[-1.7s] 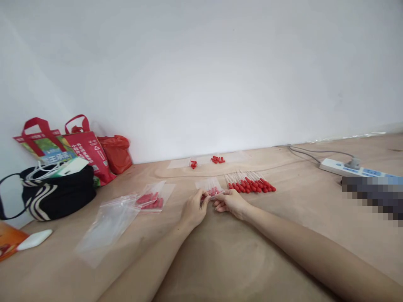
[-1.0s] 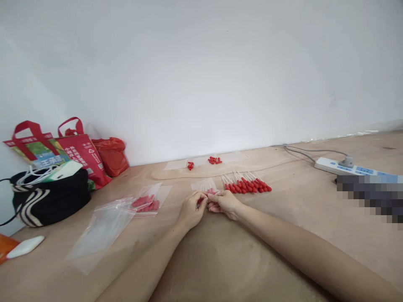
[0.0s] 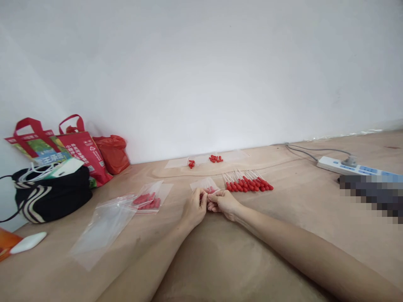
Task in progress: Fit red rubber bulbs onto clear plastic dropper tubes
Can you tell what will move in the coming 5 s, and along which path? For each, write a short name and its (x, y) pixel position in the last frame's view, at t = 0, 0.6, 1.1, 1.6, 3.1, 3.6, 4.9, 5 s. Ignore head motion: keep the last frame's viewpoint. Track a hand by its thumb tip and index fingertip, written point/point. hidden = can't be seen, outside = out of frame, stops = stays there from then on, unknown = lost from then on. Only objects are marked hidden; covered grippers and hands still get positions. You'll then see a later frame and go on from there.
clear zip bag: (205, 186) (206, 190) (206, 207) (205, 205) (207, 201) (208, 202) (200, 196) (200, 196)
bunch of red-bulb droppers: hidden hidden hidden hidden (213, 197) (222, 196) (217, 193) (218, 192)
bunch of red-bulb droppers: hidden hidden hidden hidden hidden (213, 204) (204, 197) (204, 197)
left hand: (206, 194)/(207, 198) (202, 192)/(203, 191) (206, 218)/(212, 198) (200, 214)/(205, 193) (200, 203)/(202, 200) (199, 202)/(201, 200) (191, 197)/(191, 196) (191, 197)/(191, 197)
right hand: (206, 196)/(208, 202) (206, 206)/(205, 209) (217, 207)/(220, 201) (214, 213)/(211, 206) (215, 202)/(211, 198) (219, 194)/(219, 195) (213, 195)/(219, 192) (213, 195)/(218, 188)

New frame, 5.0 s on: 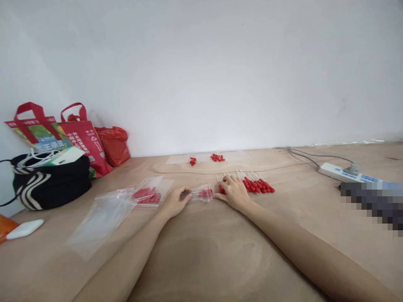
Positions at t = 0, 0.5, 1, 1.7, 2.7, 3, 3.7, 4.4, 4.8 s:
bunch of red-bulb droppers: (205, 195) (208, 200) (210, 200) (235, 170) (228, 184) (227, 184) hidden hidden hidden
left hand: (192, 194)/(192, 194) (198, 208)/(201, 197) (198, 206)/(203, 194) (199, 207)/(202, 192) (212, 215)/(213, 200) (211, 214)/(213, 200) unknown
right hand: (214, 193)/(219, 187) (212, 205)/(210, 198) (210, 206)/(209, 202) (240, 167)/(239, 166) (225, 188)/(223, 185) (227, 188)/(223, 187) (225, 190)/(220, 185) (222, 194)/(219, 186) (216, 215)/(210, 201)

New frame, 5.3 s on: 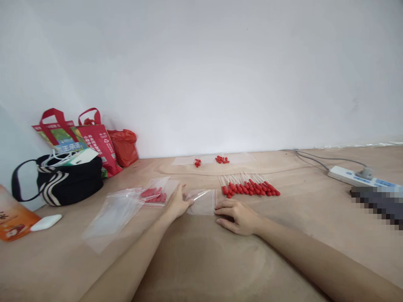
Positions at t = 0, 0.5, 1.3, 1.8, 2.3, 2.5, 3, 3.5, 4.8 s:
clear zip bag: (200, 202) (125, 200) (118, 209) hidden hidden hidden hidden hidden hidden
clear zip bag: (159, 190) (159, 190) (167, 188) (201, 194) stops
left hand: (192, 199)/(186, 184) (121, 197)/(105, 184) (170, 189)/(171, 192) (205, 209)/(207, 206) (204, 205)/(204, 210) (205, 206)/(205, 211) (205, 208)/(204, 211) (205, 208)/(204, 210) (202, 197)/(204, 200)
right hand: (219, 223)/(213, 219) (220, 223)/(213, 217) (220, 222)/(213, 217) (223, 213)/(217, 205) (224, 209)/(216, 203) (224, 208)/(216, 205) (223, 208)/(216, 208) (223, 209)/(215, 208) (214, 209)/(213, 214)

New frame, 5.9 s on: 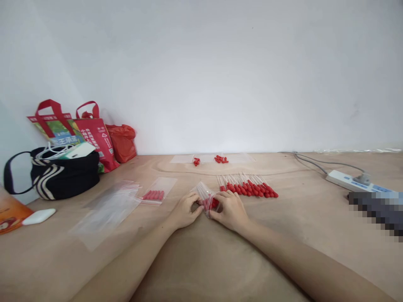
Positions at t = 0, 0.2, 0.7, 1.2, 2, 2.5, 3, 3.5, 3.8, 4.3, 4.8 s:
bunch of red-bulb droppers: (213, 202) (212, 201) (212, 202) (212, 200) (213, 201) (214, 202) (230, 212) (237, 209) (262, 197) (258, 165) (247, 182)
bunch of red-bulb droppers: hidden hidden hidden hidden hidden hidden (210, 207) (211, 207) (211, 206) (200, 205) (200, 206)
left hand: (201, 206)/(202, 208) (201, 207)/(203, 207) (201, 206)/(203, 207) (202, 206)/(203, 207) (201, 204)/(202, 206) (199, 205)/(202, 206) (194, 201)/(195, 203) (214, 221)/(215, 201) (212, 221)/(210, 207) (208, 214)/(200, 206) (208, 214)/(199, 206)
right hand: (210, 211)/(211, 203) (209, 207)/(212, 201) (211, 205)/(211, 201) (212, 203)/(211, 200) (213, 208)/(209, 206) (215, 207)/(212, 204) (237, 223)/(228, 214) (243, 215)/(235, 212) (271, 200)/(266, 197) (267, 165)/(265, 163) (245, 184)/(241, 181)

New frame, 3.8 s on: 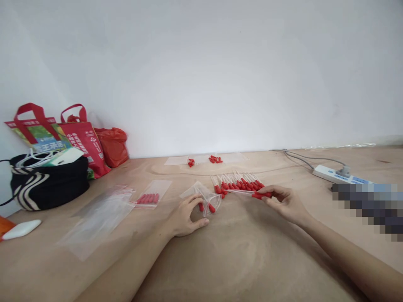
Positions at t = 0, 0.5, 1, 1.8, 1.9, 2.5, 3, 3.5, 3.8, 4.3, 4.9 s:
bunch of red-bulb droppers: (254, 195) (250, 164) (240, 181) (233, 188) (232, 188) hidden hidden hidden hidden hidden hidden
bunch of red-bulb droppers: (207, 206) (196, 206) (196, 207) (196, 207) (196, 207) (198, 208) (202, 207) (205, 206) (206, 204) (234, 175) hidden
left hand: (207, 220)/(205, 207) (204, 214)/(195, 207) (204, 215)/(195, 207) (204, 216)/(196, 206) (204, 216)/(196, 207) (197, 218)/(197, 195) (195, 208)/(193, 207) (196, 210)/(198, 202) (196, 209)/(199, 202) (188, 207)/(193, 191) (190, 201)/(188, 204)
right hand: (263, 197)/(258, 194) (258, 163)/(256, 162) (239, 183)/(235, 180) (229, 188)/(226, 186) (228, 189)/(225, 186) (200, 214)/(203, 211) (198, 214)/(199, 206) (202, 209)/(202, 204) (205, 205)/(204, 205) (241, 177)/(235, 174) (210, 190)/(208, 190)

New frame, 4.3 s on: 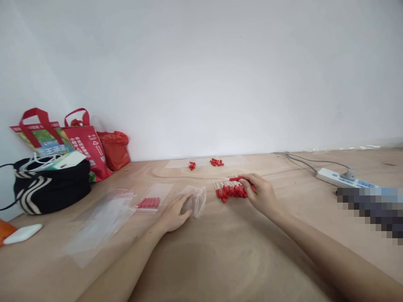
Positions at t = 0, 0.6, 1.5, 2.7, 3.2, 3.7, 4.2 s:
clear zip bag: (195, 200) (197, 201) (137, 175) (117, 207) hidden hidden hidden
clear zip bag of red-bulb droppers: (154, 197) (154, 197) (154, 197) (185, 200) (185, 201) (190, 205) (190, 204)
left hand: (190, 211)/(195, 195) (192, 206)/(189, 209) (136, 179)/(139, 177) (196, 209)/(194, 212) (188, 212)/(189, 216) (194, 216)/(194, 220) (196, 215)/(196, 220)
right hand: (243, 181)/(237, 178) (212, 194)/(210, 194) (212, 217)/(211, 217) (214, 223)/(212, 221) (213, 220)/(210, 216) (206, 211)/(206, 213) (208, 211)/(206, 211)

